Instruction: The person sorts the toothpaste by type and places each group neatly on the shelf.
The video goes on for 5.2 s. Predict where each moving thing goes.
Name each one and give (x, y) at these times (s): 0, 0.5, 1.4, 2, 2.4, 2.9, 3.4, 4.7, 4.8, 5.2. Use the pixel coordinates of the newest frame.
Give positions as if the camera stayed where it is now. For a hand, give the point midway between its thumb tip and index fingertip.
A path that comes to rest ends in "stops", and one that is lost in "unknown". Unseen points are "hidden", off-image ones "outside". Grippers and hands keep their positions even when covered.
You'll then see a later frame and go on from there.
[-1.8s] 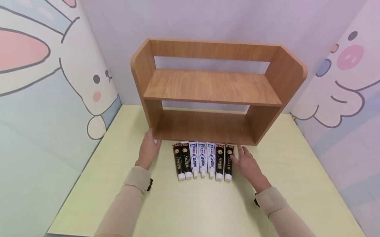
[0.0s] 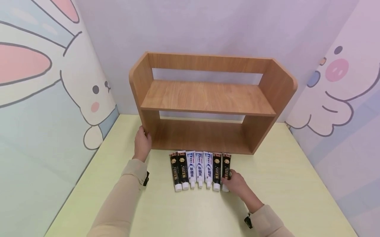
black toothpaste tube: (226, 171) (226, 171) (229, 171) (232, 160) (233, 154) (235, 149) (233, 145) (233, 140) stops
right hand: (228, 177) (229, 178) (231, 178) (235, 167) (235, 160) (236, 157) (236, 151) (236, 147) stops

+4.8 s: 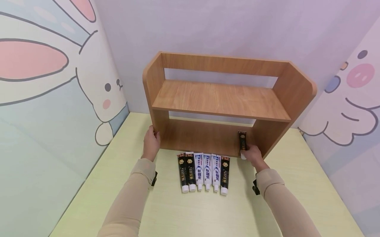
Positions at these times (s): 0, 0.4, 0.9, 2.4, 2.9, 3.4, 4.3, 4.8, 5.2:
right hand: (245, 151) (245, 150) (245, 148) (240, 156) (234, 166) (231, 176) (227, 181) stops

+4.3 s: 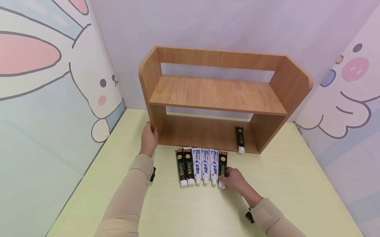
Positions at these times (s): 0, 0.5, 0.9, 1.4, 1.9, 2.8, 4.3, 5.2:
black toothpaste tube: (223, 169) (223, 170) (223, 169) (225, 159) (224, 152) (224, 142) (223, 138) (224, 137)
right hand: (225, 176) (226, 176) (226, 175) (227, 166) (225, 158) (226, 146) (225, 142) (226, 143)

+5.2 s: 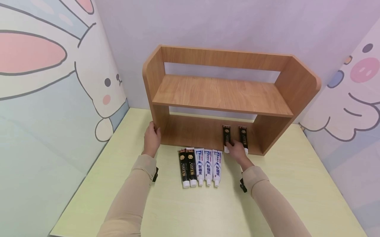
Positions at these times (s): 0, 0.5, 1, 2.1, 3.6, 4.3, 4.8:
white and blue toothpaste tube: (217, 168) (217, 168) (217, 168) (217, 167) (221, 167) (226, 159) (230, 152)
right hand: (230, 144) (229, 150) (226, 156) (217, 176) (224, 173) (229, 166) (234, 159)

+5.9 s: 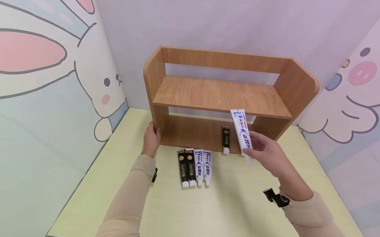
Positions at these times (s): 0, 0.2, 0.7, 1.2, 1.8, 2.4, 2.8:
white and blue toothpaste tube: (242, 134) (245, 129) (250, 116) (252, 106) (251, 101) stops
right hand: (247, 141) (249, 136) (253, 120) (254, 109) (253, 104) stops

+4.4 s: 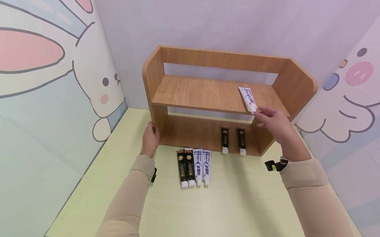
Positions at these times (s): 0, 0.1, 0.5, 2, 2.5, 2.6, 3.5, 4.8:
right hand: (257, 109) (257, 110) (253, 121) (224, 152) (218, 158) (217, 159) (209, 168) (208, 172)

